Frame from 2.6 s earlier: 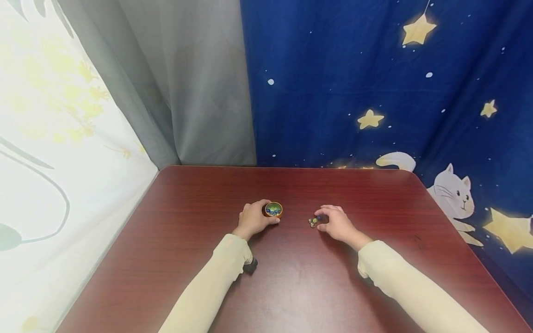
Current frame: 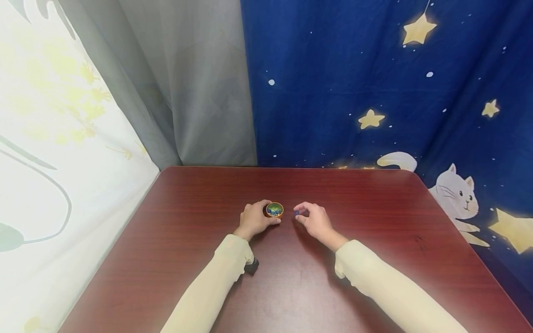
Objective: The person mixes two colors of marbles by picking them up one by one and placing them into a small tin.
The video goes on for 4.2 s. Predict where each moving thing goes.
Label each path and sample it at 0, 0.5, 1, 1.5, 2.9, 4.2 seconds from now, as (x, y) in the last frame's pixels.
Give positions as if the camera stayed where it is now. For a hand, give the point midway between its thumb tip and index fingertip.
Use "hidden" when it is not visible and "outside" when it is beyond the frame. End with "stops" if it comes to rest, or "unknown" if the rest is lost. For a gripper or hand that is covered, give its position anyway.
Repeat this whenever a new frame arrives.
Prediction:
blue glass marble: (297, 214) (286, 212) (282, 210) (282, 210) (281, 210) hidden
right hand: (291, 214) (279, 213) (276, 211) (275, 212) (275, 211) (290, 210)

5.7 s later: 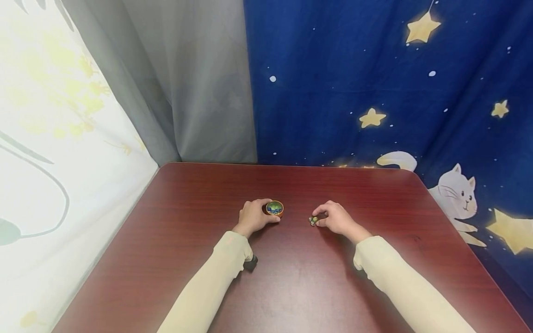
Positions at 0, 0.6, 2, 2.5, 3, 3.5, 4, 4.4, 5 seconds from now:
yellow-green glass marble: (316, 219) (317, 218) (304, 208) (293, 209) (283, 208) (281, 207) (281, 208) (282, 208) hidden
right hand: (311, 221) (313, 220) (299, 210) (287, 210) (277, 210) (276, 210) (276, 211) (277, 210) (282, 211)

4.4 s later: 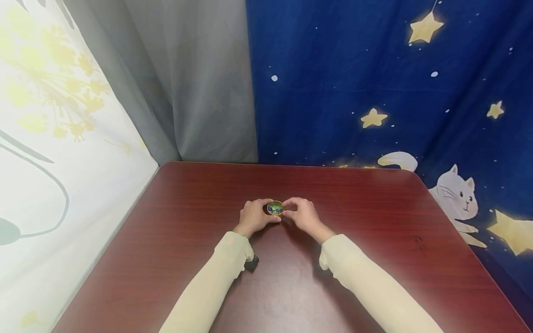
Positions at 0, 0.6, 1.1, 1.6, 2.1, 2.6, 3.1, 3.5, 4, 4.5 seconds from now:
right hand: (278, 210) (283, 211) (288, 213) (293, 217) (299, 222) (304, 225) (304, 221) (303, 218) stops

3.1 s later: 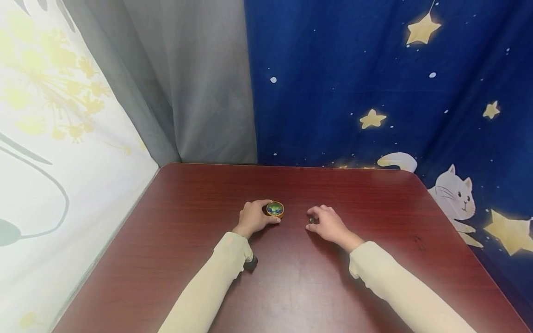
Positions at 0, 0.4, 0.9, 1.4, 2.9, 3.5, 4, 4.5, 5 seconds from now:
dark green glass marble: (311, 220) (310, 218) (311, 217) (309, 214) (289, 213) (282, 211) (282, 210) (283, 210) hidden
right hand: (303, 221) (302, 219) (303, 218) (303, 216) (283, 213) (276, 213) (275, 213) (277, 212) (287, 213)

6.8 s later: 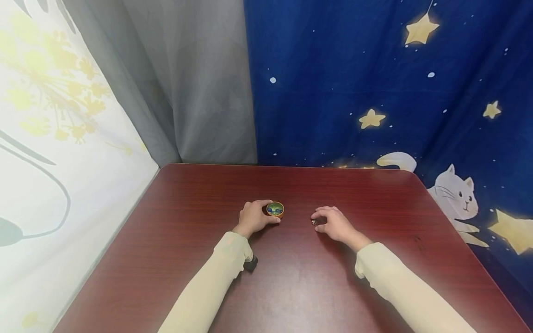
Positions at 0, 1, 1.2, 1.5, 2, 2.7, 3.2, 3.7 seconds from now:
green glass marble: (314, 223) (308, 220) (305, 218) (302, 217) (296, 217) (286, 212) (282, 210) (279, 209)
right hand: (309, 224) (302, 220) (300, 219) (297, 218) (291, 218) (280, 214) (276, 213) (274, 211)

